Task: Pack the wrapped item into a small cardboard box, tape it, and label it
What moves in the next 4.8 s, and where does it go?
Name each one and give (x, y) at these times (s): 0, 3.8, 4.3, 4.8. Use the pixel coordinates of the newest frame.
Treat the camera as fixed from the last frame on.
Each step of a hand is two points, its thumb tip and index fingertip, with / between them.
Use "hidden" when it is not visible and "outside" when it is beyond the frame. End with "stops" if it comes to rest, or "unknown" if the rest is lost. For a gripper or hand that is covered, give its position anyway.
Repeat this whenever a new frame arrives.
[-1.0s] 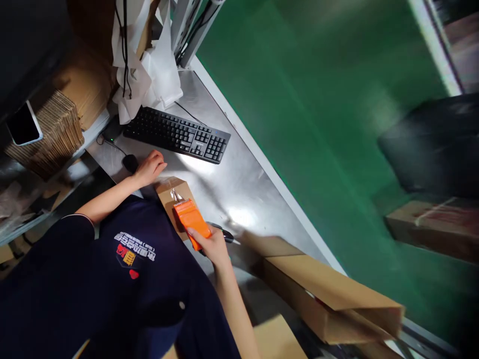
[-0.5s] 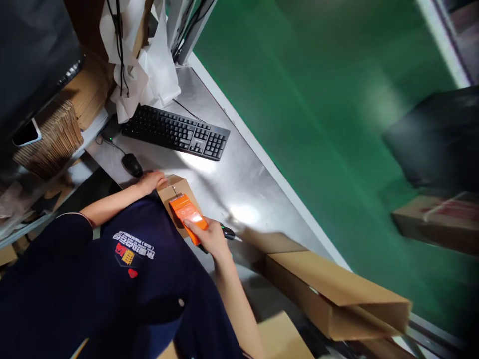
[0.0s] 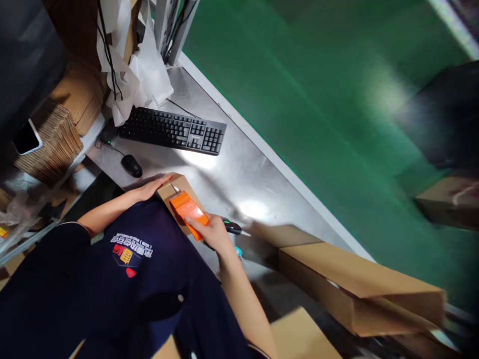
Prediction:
small cardboard box: (177, 197) (212, 211) stops
orange tape dispenser: (190, 213) hidden hidden (218, 208)
white shipping label: hidden outside hidden (214, 197)

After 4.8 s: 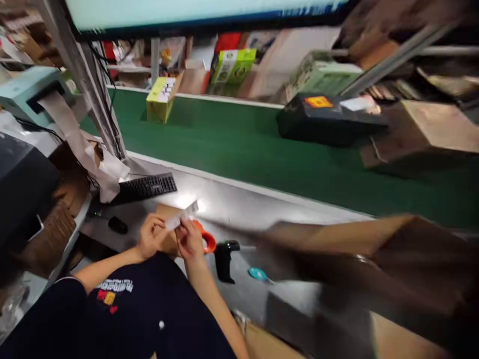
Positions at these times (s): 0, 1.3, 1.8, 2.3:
small cardboard box: (169, 225) (169, 225) (171, 237) (184, 297)
white shipping label: (174, 222) (169, 230) (168, 230) (175, 262)
left hand: (166, 233)/(167, 232) (149, 205)/(149, 196) (167, 243)/(157, 224) (159, 272)/(157, 244)
right hand: (177, 219)/(170, 224) (202, 269)/(210, 265) (175, 244)/(177, 235) (187, 307)/(202, 268)

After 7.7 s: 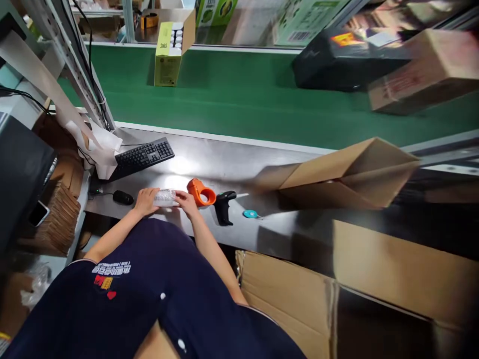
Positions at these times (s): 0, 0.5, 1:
clear plastic piece with white barcode label: (168, 197) (176, 191) (173, 192)
clear plastic piece with dark print: (159, 197) (154, 191) (145, 183)
left hand: (157, 207)/(158, 190) (154, 198)/(151, 185) (164, 207)/(167, 195)
right hand: (170, 195)/(173, 197) (178, 188)/(182, 191) (182, 201)/(186, 198)

